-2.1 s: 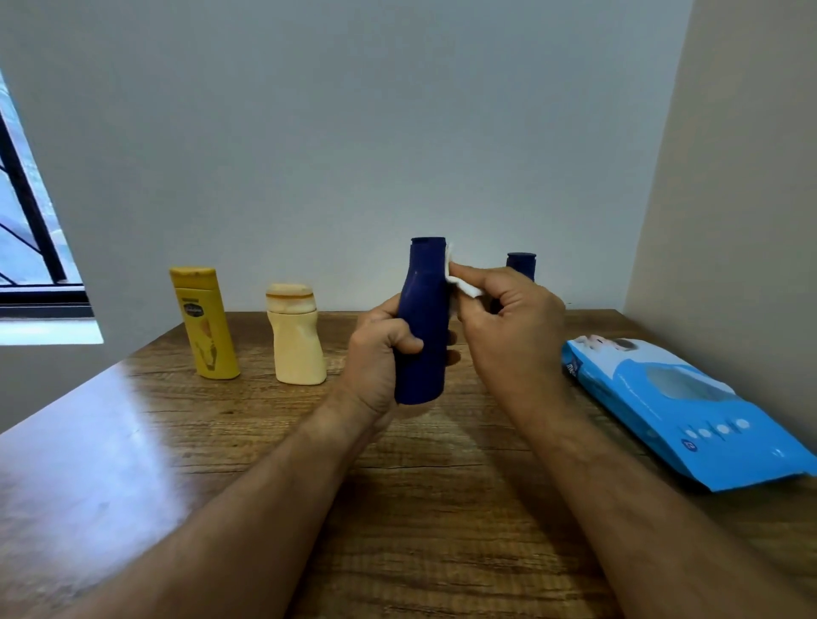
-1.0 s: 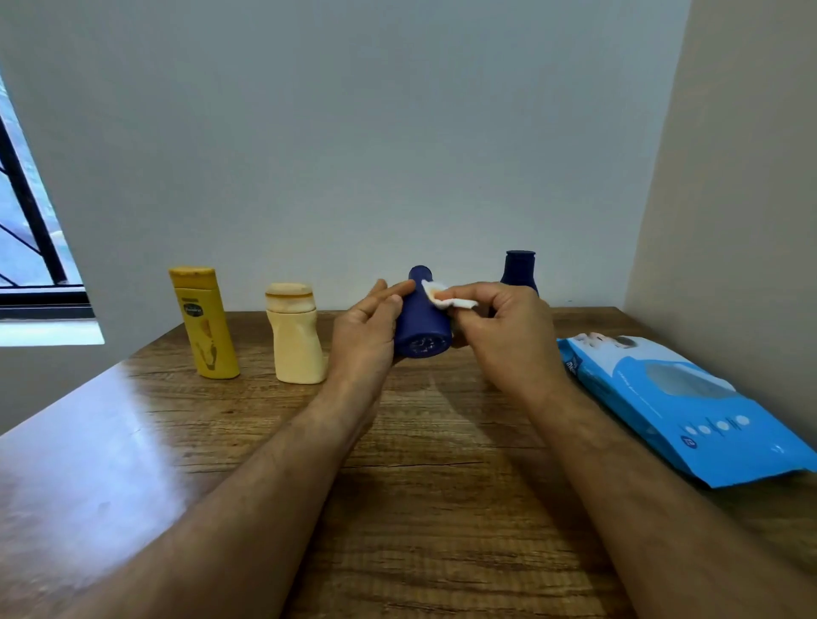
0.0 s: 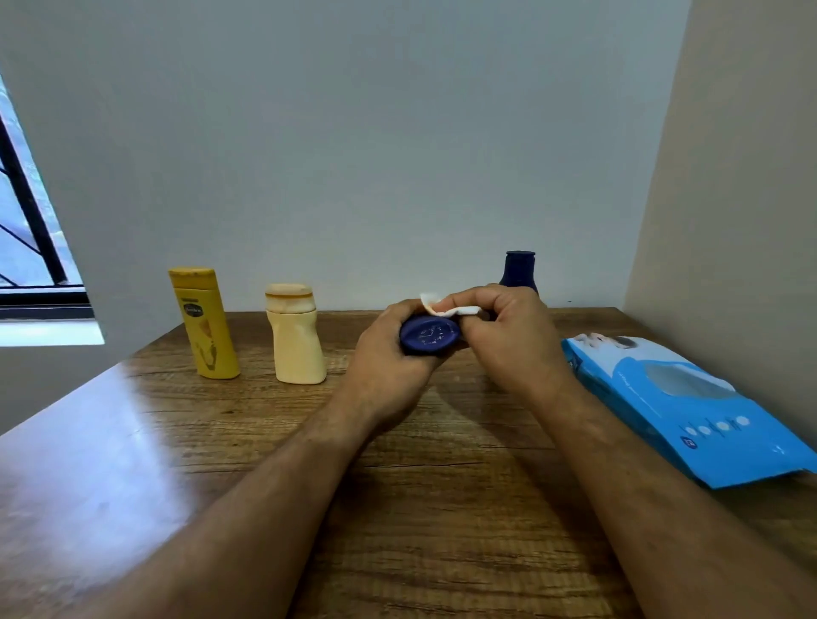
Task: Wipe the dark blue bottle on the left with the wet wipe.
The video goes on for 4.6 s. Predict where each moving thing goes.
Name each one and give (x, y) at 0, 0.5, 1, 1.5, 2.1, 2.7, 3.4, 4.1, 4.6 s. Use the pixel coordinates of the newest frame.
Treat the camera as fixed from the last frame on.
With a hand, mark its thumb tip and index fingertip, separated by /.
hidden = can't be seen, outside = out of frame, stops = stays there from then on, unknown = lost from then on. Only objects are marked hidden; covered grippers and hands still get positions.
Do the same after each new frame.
dark blue bottle: (429, 332) (408, 318) (416, 319) (416, 319) (413, 317) (425, 327) (420, 319) (410, 323) (408, 326)
white wet wipe: (444, 309) (439, 296) (447, 291) (447, 291) (455, 296) (437, 313) (456, 271) (451, 282) (438, 290)
left hand: (459, 344)/(445, 304) (429, 324)/(429, 307) (438, 323)/(432, 303) (436, 322)/(429, 296) (437, 325)/(434, 295) (433, 355)/(423, 265) (424, 370)/(424, 286) (416, 352)/(426, 302) (415, 351)/(425, 302)
right hand: (459, 318)/(434, 303) (446, 311)/(431, 284) (456, 306)/(440, 275) (453, 306)/(440, 279) (449, 301)/(439, 282) (438, 315)/(427, 304) (469, 285)/(454, 256) (474, 293)/(446, 270) (463, 298)/(434, 276)

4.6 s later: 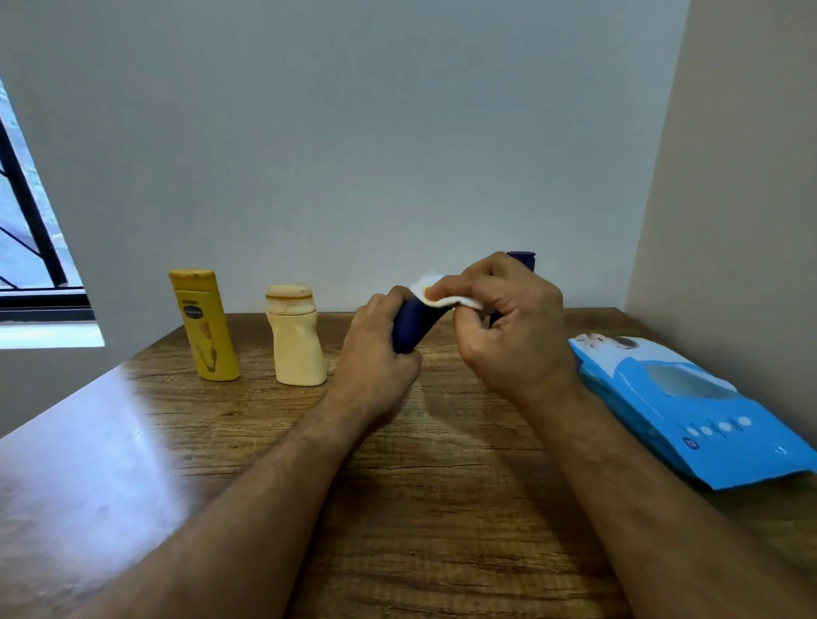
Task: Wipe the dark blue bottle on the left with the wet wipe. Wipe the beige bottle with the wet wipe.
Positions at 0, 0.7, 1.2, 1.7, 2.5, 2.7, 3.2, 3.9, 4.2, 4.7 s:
dark blue bottle: (408, 328) (412, 328) (412, 331) (401, 324) (409, 307) stops
white wet wipe: (438, 292) (442, 276) (447, 324) (455, 316) (428, 333) (400, 332) (337, 333) (368, 297) (347, 359) (342, 364)
beige bottle: (296, 337) (296, 337) (296, 337) (296, 337) (296, 337) (296, 337) (297, 332) (348, 336) (333, 322) (346, 338)
left hand: (415, 354)/(425, 304) (432, 360)/(427, 315) (466, 336)/(421, 302) (441, 350)/(385, 320) (425, 388)/(363, 340) (357, 362)/(319, 329) (342, 322)/(265, 313) (369, 321)/(370, 294) (303, 292)/(354, 300) (321, 312)/(371, 321)
right hand: (463, 301)/(434, 279) (468, 282)/(446, 259) (453, 324)/(432, 310) (468, 319)/(444, 304) (437, 335)/(416, 324) (407, 332)/(386, 320) (351, 334)/(329, 321) (386, 307)/(370, 278) (348, 367)/(327, 341) (336, 369)/(323, 345)

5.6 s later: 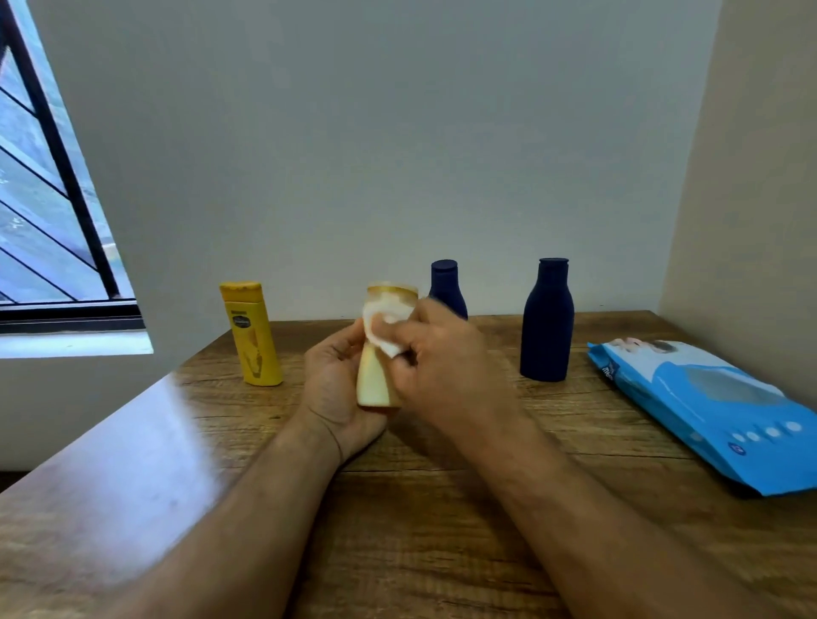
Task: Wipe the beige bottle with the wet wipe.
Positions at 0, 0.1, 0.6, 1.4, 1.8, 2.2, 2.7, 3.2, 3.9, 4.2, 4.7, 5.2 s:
white wet wipe: (386, 325) (370, 379) (396, 350) (425, 302) (385, 351) (387, 363) (393, 354) (405, 343) (382, 353) (385, 325) (386, 325) (392, 332)
beige bottle: (384, 347) (379, 337) (378, 328) (410, 340) (385, 330) (374, 332) (367, 326) (379, 329) (363, 329) (362, 330) (360, 321) (361, 322)
left hand: (372, 321)/(412, 318) (362, 313)/(403, 319) (367, 294)/(405, 305) (396, 297)/(428, 307) (375, 299)/(414, 317) (356, 309)/(398, 314) (343, 288)/(385, 301) (353, 296)/(397, 308) (335, 298)/(376, 313) (363, 290)/(395, 304) (371, 299)/(419, 313) (356, 298)/(412, 313)
right hand: (383, 341)/(372, 312) (369, 385)/(349, 363) (396, 358)/(376, 336) (432, 308)/(416, 289) (393, 355)/(372, 341) (393, 378)/(369, 358) (400, 368)/(376, 348) (409, 351)/(386, 335) (397, 358)/(371, 347) (398, 338)/(380, 313) (391, 340)/(382, 309) (393, 346)/(384, 318)

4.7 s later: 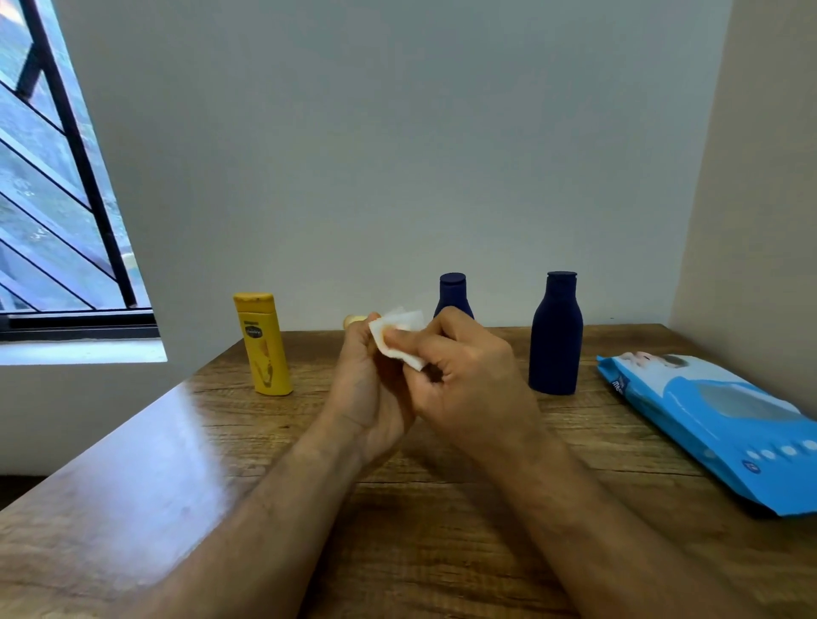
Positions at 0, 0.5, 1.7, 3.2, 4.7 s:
white wet wipe: (396, 337) (402, 343) (432, 320) (423, 320) (463, 302)
beige bottle: (370, 332) (371, 333) (400, 347) (402, 352) (406, 349)
left hand: (380, 310)/(428, 325) (366, 310)/(421, 324) (410, 373)/(422, 348) (405, 381)/(423, 337) (405, 385)/(412, 347)
right hand: (401, 351)/(391, 321) (402, 357)/(393, 330) (441, 321)/(431, 292) (438, 330)/(422, 306) (473, 302)/(460, 276)

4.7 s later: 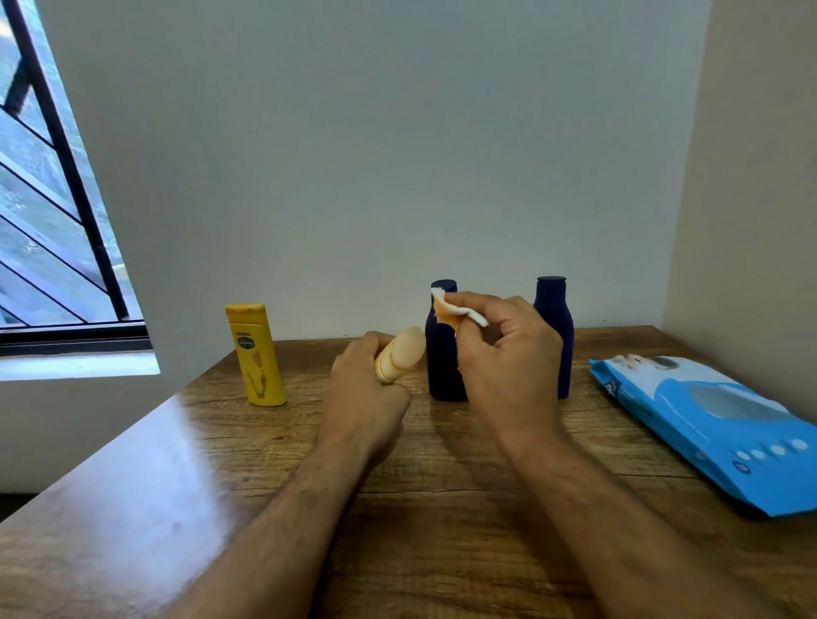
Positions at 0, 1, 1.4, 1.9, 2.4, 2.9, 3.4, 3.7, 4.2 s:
white wet wipe: (453, 310) (444, 310) (399, 366) (389, 367) (400, 375) (402, 370) (405, 376) (432, 353) (419, 370)
beige bottle: (398, 357) (413, 373) (394, 358) (384, 359) (380, 354) (389, 354) (384, 353) (359, 341) (360, 363)
left hand: (398, 393)/(404, 355) (417, 366)/(430, 345) (374, 334)/(402, 338) (382, 318)/(413, 339) (357, 329)/(393, 335) (361, 331)/(398, 338) (357, 327)/(385, 333) (335, 313)/(350, 319) (379, 351)/(331, 334)
right hand: (463, 310)/(449, 285) (445, 317)/(441, 287) (412, 366)/(387, 351) (395, 370)/(376, 352) (407, 379)/(382, 363) (411, 374)/(386, 356) (408, 381)/(388, 368) (426, 344)/(419, 336) (413, 366)/(407, 352)

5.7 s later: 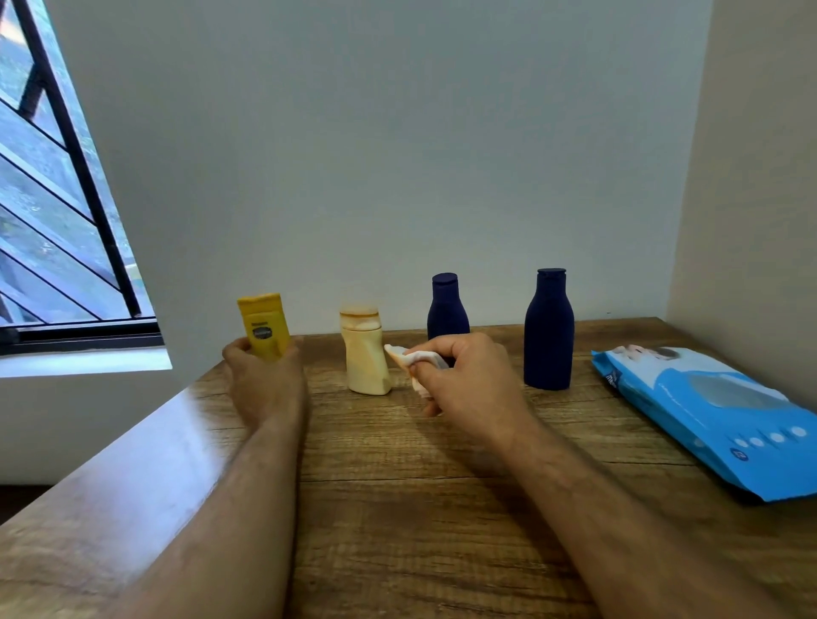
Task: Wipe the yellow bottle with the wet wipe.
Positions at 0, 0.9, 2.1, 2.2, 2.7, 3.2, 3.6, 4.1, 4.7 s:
white wet wipe: (415, 362) (407, 359) (421, 320) (431, 315) (442, 297) (443, 296) (457, 292) (434, 292) (443, 301)
yellow lotion bottle: (268, 342) (388, 330) (416, 350) (419, 342) (412, 325) (415, 326) (417, 336) (415, 343) (424, 353)
left hand: (294, 332)/(249, 338) (363, 304)/(418, 312) (404, 314)/(447, 321) (404, 309)/(448, 311) (403, 304)/(419, 272) (407, 309)/(422, 275) (430, 313)/(436, 289) (409, 308)/(456, 324) (410, 316)/(457, 327)
right hand: (409, 359)/(402, 345) (414, 367)/(390, 350) (422, 339)/(408, 307) (435, 329)/(425, 300) (440, 306)/(437, 274) (444, 304)/(443, 269) (458, 303)/(450, 275) (440, 306)/(427, 279) (450, 313)/(439, 284)

